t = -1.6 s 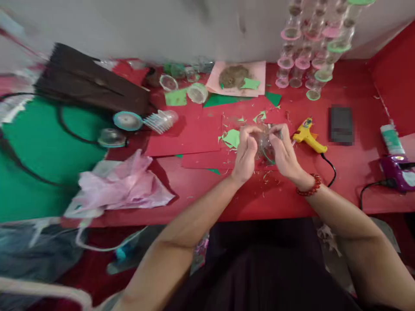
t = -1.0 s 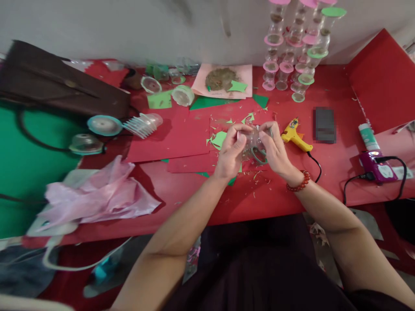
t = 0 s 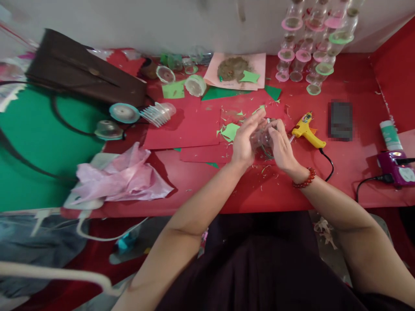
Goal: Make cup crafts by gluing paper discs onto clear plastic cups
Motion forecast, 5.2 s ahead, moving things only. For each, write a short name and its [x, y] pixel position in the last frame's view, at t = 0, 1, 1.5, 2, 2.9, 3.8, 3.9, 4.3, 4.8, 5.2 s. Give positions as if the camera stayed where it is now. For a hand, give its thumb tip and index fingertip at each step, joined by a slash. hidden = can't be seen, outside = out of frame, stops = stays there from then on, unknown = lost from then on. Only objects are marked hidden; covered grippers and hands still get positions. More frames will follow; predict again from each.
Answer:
joined clear plastic cups with pink disc: [263, 135] [269, 122] [252, 105] [270, 120] [273, 123] stops
left hand: [257, 121]/[263, 109] [270, 133]/[261, 114] [257, 116]/[246, 101] [266, 131]/[264, 125] [264, 125]/[267, 103] [284, 142]/[271, 105] stops
right hand: [271, 124]/[267, 135] [298, 105]/[278, 111] [271, 119]/[271, 130] [259, 137]/[263, 113] [267, 134]/[270, 111] [274, 125]/[276, 109] [274, 126]/[277, 108] stops

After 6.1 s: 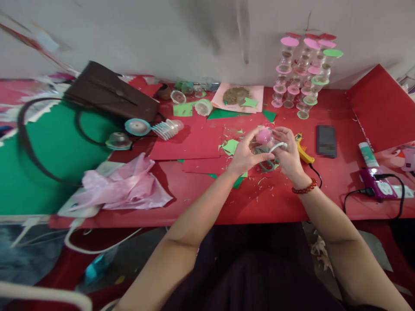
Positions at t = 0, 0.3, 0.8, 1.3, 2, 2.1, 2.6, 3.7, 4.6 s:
joined clear plastic cups with pink disc: [269, 142] [269, 142] [269, 139] [270, 140] [269, 148] [268, 148] [270, 148] [257, 137] [257, 146]
left hand: [275, 156]/[266, 128] [275, 157]/[266, 129] [274, 159]/[265, 126] [274, 159]/[263, 128] [271, 157]/[270, 140] [272, 158]/[270, 141] [273, 159]/[270, 142] [264, 144]/[260, 134] [262, 138]/[265, 131]
right hand: [268, 143]/[274, 132] [268, 143]/[275, 131] [269, 141]/[274, 130] [268, 141]/[273, 132] [266, 147]/[264, 135] [266, 147]/[264, 136] [267, 148]/[267, 138] [272, 136]/[272, 141] [269, 141]/[265, 141]

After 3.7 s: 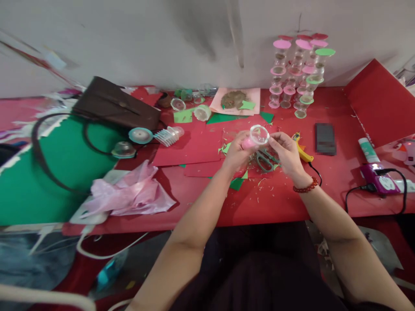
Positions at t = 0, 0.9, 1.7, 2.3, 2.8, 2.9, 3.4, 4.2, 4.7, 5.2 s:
joined clear plastic cups with pink disc: [254, 139] [255, 148] [255, 152] [250, 145] [250, 139] [253, 136] [258, 139] [265, 145] [268, 148] [268, 148]
left hand: [262, 146]/[257, 136] [259, 139]/[262, 132] [262, 150]/[267, 135] [251, 135]/[256, 124] [248, 132]/[246, 111] [253, 135]/[251, 113] [263, 144]/[259, 132] [264, 147]/[265, 138] [257, 150]/[265, 139] [262, 151]/[267, 140]
right hand: [268, 137]/[269, 142] [267, 142]/[262, 142] [265, 143]/[264, 146] [277, 141]/[274, 139] [253, 148]/[256, 147] [257, 147]/[259, 144] [263, 150]/[265, 136] [261, 148]/[263, 137] [263, 149]/[267, 140] [263, 147]/[269, 141]

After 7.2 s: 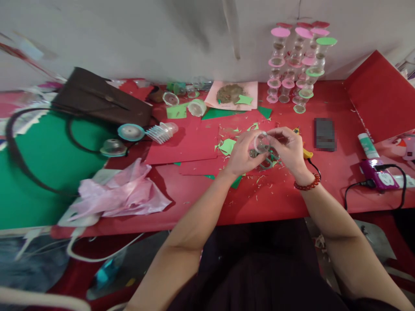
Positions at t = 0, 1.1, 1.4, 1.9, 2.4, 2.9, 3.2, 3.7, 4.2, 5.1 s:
right hand: [267, 137]/[266, 136] [270, 139]/[270, 143] [274, 138]/[269, 143] [276, 138]/[268, 141] [275, 138]/[267, 142] [276, 135]/[268, 134] [270, 136]/[264, 137] [277, 130]/[276, 137] [270, 142]/[264, 141] [271, 140]/[268, 142]

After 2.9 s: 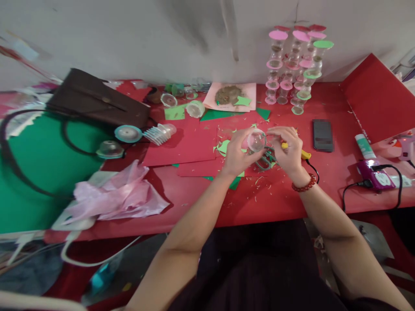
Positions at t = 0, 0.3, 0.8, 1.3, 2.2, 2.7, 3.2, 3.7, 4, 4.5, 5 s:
joined clear plastic cups with pink disc: [255, 141] [259, 145] [257, 143] [261, 147] [258, 145] [258, 145] [259, 146] [258, 142] [258, 148] [261, 150] [266, 162]
left hand: [266, 150]/[259, 133] [267, 152]/[261, 136] [268, 151]/[262, 136] [263, 154]/[265, 137] [268, 154]/[264, 138] [268, 153]/[265, 138] [269, 157]/[266, 142] [270, 157]/[261, 135] [274, 158]/[265, 141] [267, 161]/[269, 145] [268, 175]/[272, 162]
right hand: [275, 137]/[266, 135] [268, 138]/[263, 138] [276, 132]/[275, 138] [269, 143]/[263, 142] [269, 141]/[267, 144] [271, 141]/[268, 142] [296, 123]/[290, 125] [270, 135]/[267, 130] [268, 138]/[263, 138] [271, 138]/[271, 144] [280, 131]/[279, 135]

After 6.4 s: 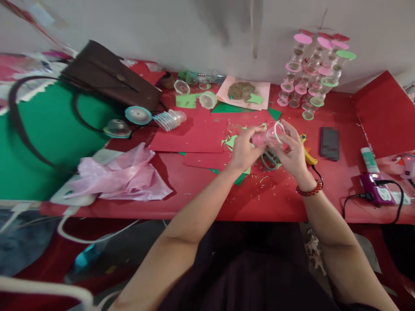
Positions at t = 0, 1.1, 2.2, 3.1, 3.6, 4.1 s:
left hand: [271, 145]/[265, 134] [273, 142]/[265, 125] [269, 142]/[260, 127] [264, 138]/[271, 132] [267, 141]/[268, 132] [268, 141]/[270, 138]
right hand: [270, 143]/[268, 137] [274, 140]/[272, 136] [276, 139]/[277, 132] [270, 144]/[268, 144] [279, 137]/[277, 136] [283, 137]/[281, 145]

